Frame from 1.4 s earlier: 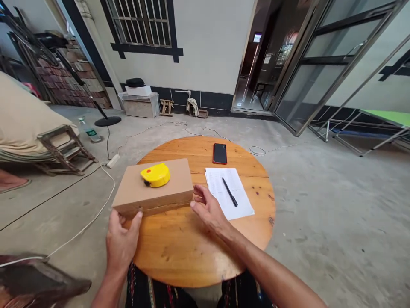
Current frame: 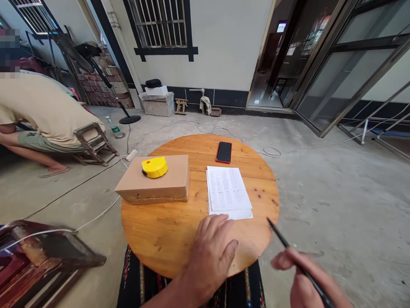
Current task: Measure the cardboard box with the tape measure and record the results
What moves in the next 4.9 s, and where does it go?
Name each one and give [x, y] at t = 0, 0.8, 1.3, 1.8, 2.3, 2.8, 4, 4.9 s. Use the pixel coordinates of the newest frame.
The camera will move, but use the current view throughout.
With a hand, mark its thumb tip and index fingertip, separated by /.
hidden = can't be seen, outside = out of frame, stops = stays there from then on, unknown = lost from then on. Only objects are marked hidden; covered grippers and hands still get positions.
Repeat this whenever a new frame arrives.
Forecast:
black pen: [300, 264] [252, 204] [245, 209] [239, 213] [241, 213] [283, 222] [240, 212] [237, 213]
white paper sheets: [229, 192] [227, 192] [225, 192] [226, 191] [226, 191] [223, 194] [221, 192] [220, 191]
left hand: [230, 237]/[235, 224] [213, 222]/[217, 216] [209, 225]/[214, 216] [209, 226]/[214, 218] [223, 227]/[228, 218] [220, 232]/[224, 221] [223, 232]/[225, 218] [221, 232]/[225, 217]
right hand: [295, 258]/[288, 240] [247, 205]/[244, 198] [241, 211]/[237, 203] [233, 215]/[228, 205] [236, 215]/[230, 206] [264, 212]/[257, 210] [227, 208]/[225, 212] [225, 208]/[223, 213]

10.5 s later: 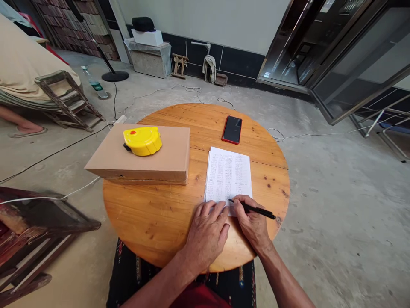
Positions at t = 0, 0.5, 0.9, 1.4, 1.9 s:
black pen: [252, 209] [257, 209] [254, 208] [255, 209] [275, 211]
right hand: [236, 201]/[233, 204] [240, 200]/[236, 203] [238, 200]/[234, 204] [238, 201]/[235, 205] [258, 197]/[255, 192]

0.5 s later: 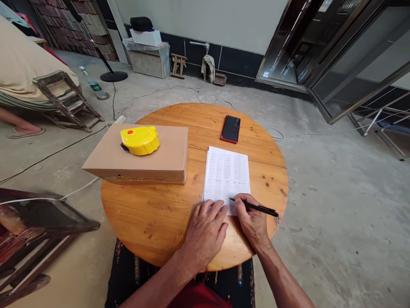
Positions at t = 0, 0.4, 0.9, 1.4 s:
black pen: [254, 207] [252, 206] [252, 207] [272, 209]
right hand: [238, 198]/[234, 202] [236, 199]/[232, 202] [236, 200]/[233, 204] [256, 195]/[253, 190]

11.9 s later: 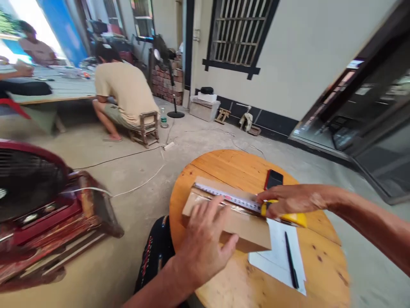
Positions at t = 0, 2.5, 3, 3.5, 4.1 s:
brown cardboard box: [229, 218] [231, 209] [232, 208] [232, 209] [226, 206]
yellow tape measure: [285, 214] hidden hidden outside [288, 269]
left hand: [230, 233]/[231, 213] [219, 220]/[226, 217] [218, 219]/[226, 216] [215, 220]/[224, 213] [198, 222]/[195, 208]

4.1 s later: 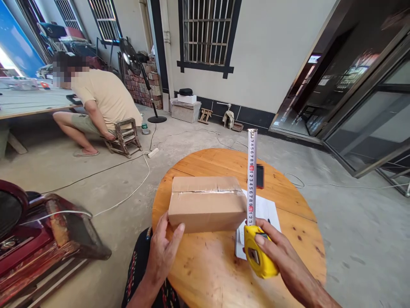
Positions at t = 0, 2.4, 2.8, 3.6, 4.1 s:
brown cardboard box: [207, 204] [199, 197] [199, 197] [199, 197] [198, 191]
yellow tape measure: [259, 252] outside [257, 295] [199, 182] [199, 182]
left hand: [179, 225]/[176, 211] [163, 220]/[160, 203] [208, 255]/[206, 240] [173, 237]/[161, 217] [181, 213]/[165, 195]

